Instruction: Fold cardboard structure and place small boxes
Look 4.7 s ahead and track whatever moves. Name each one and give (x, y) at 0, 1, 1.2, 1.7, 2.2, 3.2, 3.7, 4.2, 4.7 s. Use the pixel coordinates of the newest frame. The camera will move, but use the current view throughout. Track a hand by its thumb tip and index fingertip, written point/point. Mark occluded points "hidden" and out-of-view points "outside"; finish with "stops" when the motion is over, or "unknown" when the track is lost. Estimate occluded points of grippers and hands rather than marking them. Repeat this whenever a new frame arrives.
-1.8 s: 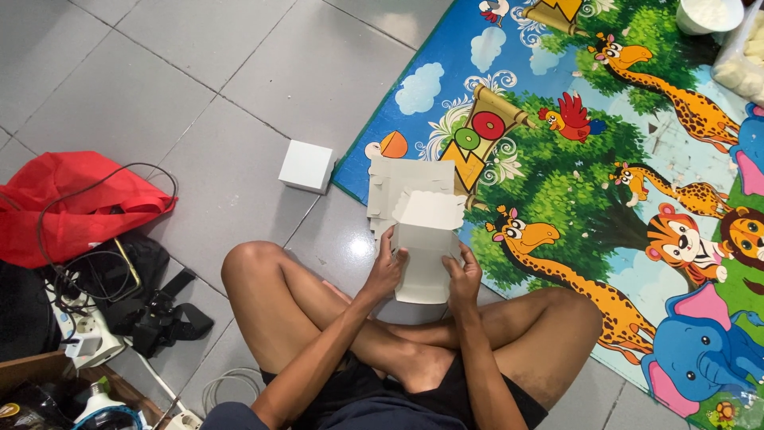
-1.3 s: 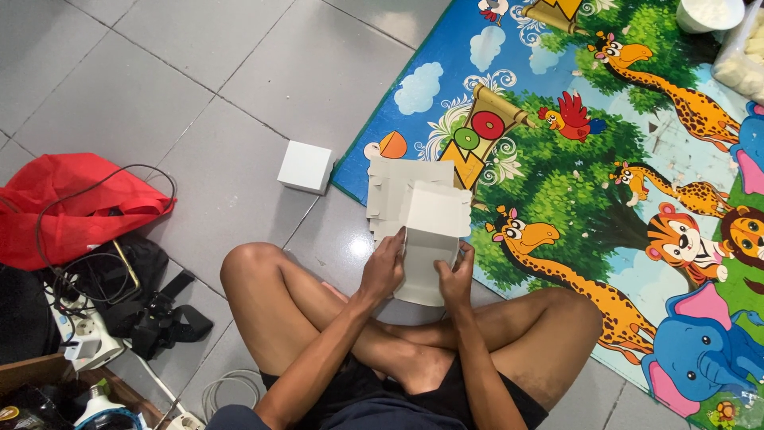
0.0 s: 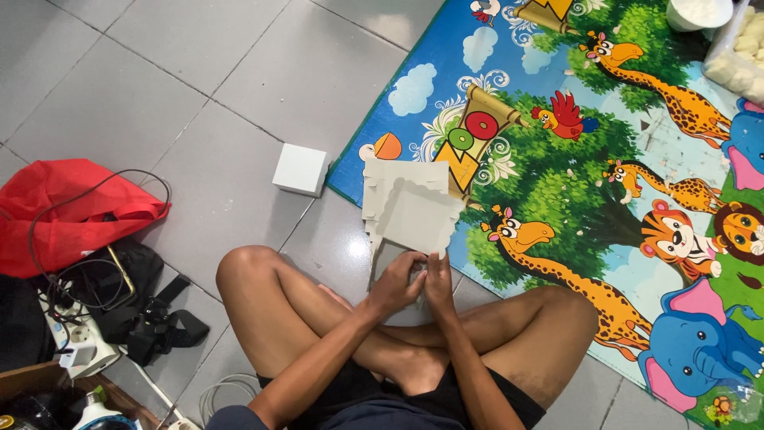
left hand: (427, 273)/(427, 259) (412, 257)/(414, 255) (415, 260)/(416, 257) (417, 260)/(418, 257) (420, 265)/(419, 264) (417, 260)/(419, 259) (410, 261)/(403, 257) (421, 264)/(412, 258) (416, 271)/(407, 263)
right hand: (432, 259)/(433, 241) (421, 253)/(421, 267) (425, 254)/(428, 267) (420, 254)/(424, 266) (424, 255)/(425, 264) (421, 257)/(429, 272) (423, 261)/(422, 266) (418, 268)/(424, 272) (418, 270)/(424, 274)

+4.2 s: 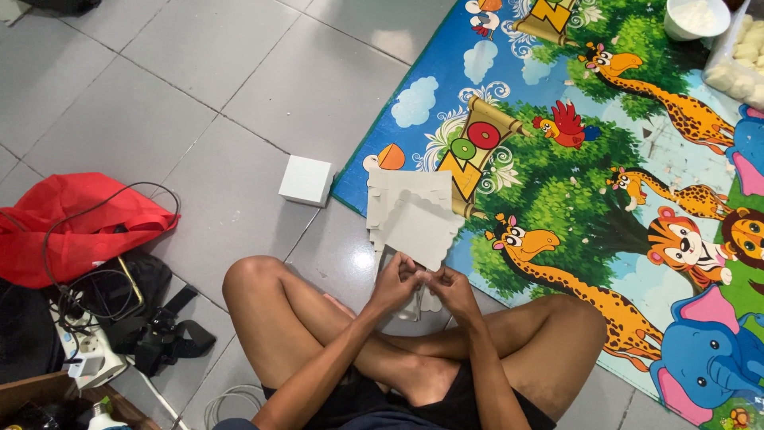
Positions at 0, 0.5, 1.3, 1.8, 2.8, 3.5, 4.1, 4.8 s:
white scalloped-edge folding cardboard box: (414, 253) (414, 260) (380, 253) (403, 280) (404, 285) stops
left hand: (424, 273)/(415, 267) (420, 281)/(411, 273) (383, 245)/(384, 255) (428, 268)/(426, 268) (421, 265)/(420, 272) (423, 266)/(426, 265) (421, 273)/(424, 266) (419, 276)/(418, 258)
right hand: (422, 277)/(428, 282) (421, 279)/(427, 283) (410, 290)/(398, 280) (429, 272)/(435, 259) (429, 271)/(427, 272) (431, 273)/(428, 272) (431, 273)/(430, 271) (425, 280)/(427, 279)

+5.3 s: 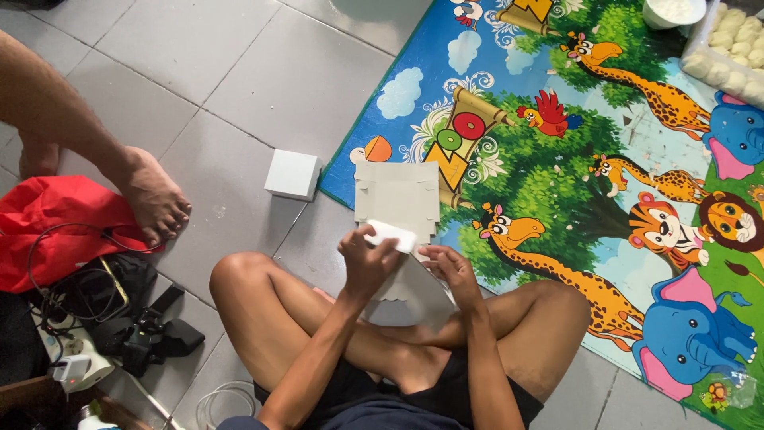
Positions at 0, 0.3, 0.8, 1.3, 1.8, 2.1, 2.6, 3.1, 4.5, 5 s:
white scalloped-edge folding cardboard box: (403, 269) (400, 251) (412, 262) (403, 278) (404, 288) (405, 294) (408, 290) (409, 290) (405, 279) (400, 267)
left hand: (396, 246)/(393, 248) (361, 239)/(364, 220) (397, 247)/(386, 247) (381, 240)/(379, 223) (373, 244)/(381, 247) (377, 245)/(389, 242) (386, 253)/(399, 235) (388, 254)/(404, 243) (394, 239)/(404, 240) (427, 249)/(424, 247)
right hand: (440, 254)/(427, 248) (471, 275)/(437, 234) (435, 256)/(436, 258) (436, 253)/(442, 238) (434, 255)/(432, 253) (428, 256)/(429, 239) (430, 254)/(433, 241) (430, 253)/(430, 245) (434, 249)/(436, 243) (427, 251)/(429, 247)

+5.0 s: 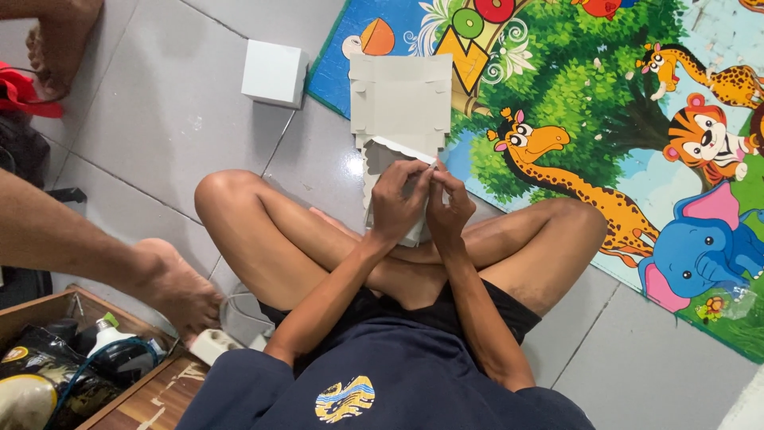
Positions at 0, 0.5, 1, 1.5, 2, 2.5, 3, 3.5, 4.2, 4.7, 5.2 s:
white scalloped-edge folding cardboard box: (400, 191) (398, 191) (391, 195) (392, 198) (399, 201) (394, 195) (402, 205) (401, 207) (397, 202) (397, 202) (392, 193)
left hand: (433, 171)/(429, 168) (424, 175)/(424, 174) (382, 196)/(379, 175) (257, 337)/(247, 324) (275, 333)/(270, 323) (272, 363)/(269, 363) (350, 234)/(338, 241) (410, 168)/(406, 168) (408, 169)/(407, 173) (406, 172)/(409, 174) (420, 184)/(421, 181)
right hand: (432, 171)/(435, 167) (436, 175)/(439, 171) (436, 175)/(438, 172) (435, 176)/(440, 174) (442, 185)/(444, 183) (444, 179)/(446, 177) (444, 187)/(448, 184) (429, 182)/(435, 177) (410, 183)/(417, 172) (432, 177)/(430, 175) (431, 181)/(429, 178)

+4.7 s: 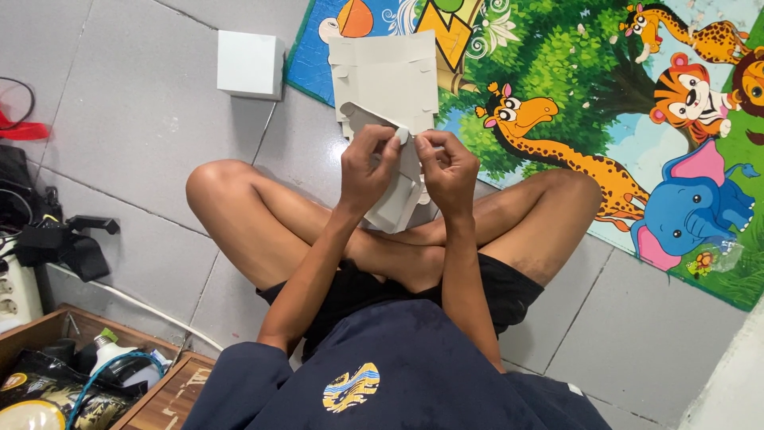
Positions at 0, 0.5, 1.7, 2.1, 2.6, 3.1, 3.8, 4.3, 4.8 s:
white scalloped-edge folding cardboard box: (386, 170) (380, 161) (384, 155) (380, 157) (374, 156) (376, 149) (381, 148) (378, 153) (383, 137)
left hand: (393, 136)/(397, 139) (409, 148)/(410, 144) (407, 150)/(407, 147) (409, 155)/(409, 155) (408, 149)/(408, 148) (409, 152)/(410, 148) (404, 148)/(407, 141) (418, 162)/(410, 143) (415, 166)/(417, 172)
right hand: (421, 139)/(418, 139) (420, 144)/(418, 142) (415, 146)/(414, 146) (418, 156)/(421, 150) (419, 151)/(421, 142) (418, 151)/(420, 149) (416, 150)/(420, 149) (428, 161)/(414, 145) (453, 145)/(456, 119)

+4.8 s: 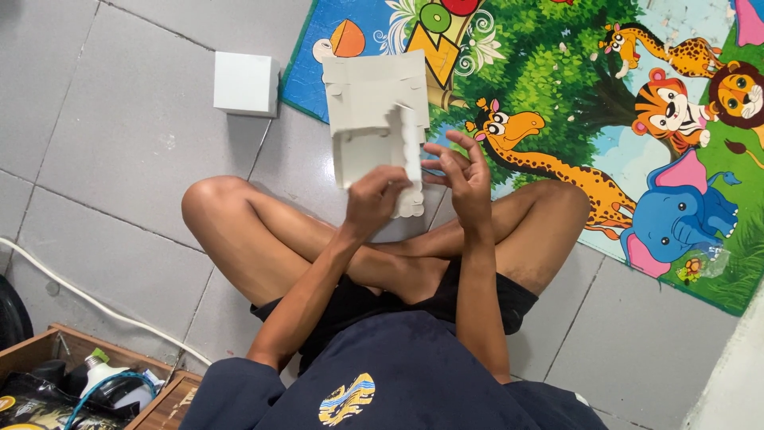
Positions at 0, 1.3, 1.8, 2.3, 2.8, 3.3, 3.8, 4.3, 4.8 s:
white scalloped-edge folding cardboard box: (377, 150) (375, 117) (368, 115) (375, 115) (366, 114) (372, 114) (380, 117) (351, 135) (366, 194)
left hand: (409, 178)/(411, 184) (393, 174)/(390, 161) (387, 162)/(382, 152) (383, 166)/(383, 149) (385, 175)/(387, 168) (388, 174)/(387, 165) (390, 175)/(390, 175) (394, 180)/(387, 184) (399, 172)/(397, 165)
right hand: (445, 158)/(448, 132) (399, 168)/(406, 161) (394, 171)/(397, 161) (390, 173)/(395, 162) (388, 173)/(393, 164) (390, 173)/(394, 164) (395, 179)/(402, 166) (395, 179)/(394, 160) (390, 191)/(398, 138)

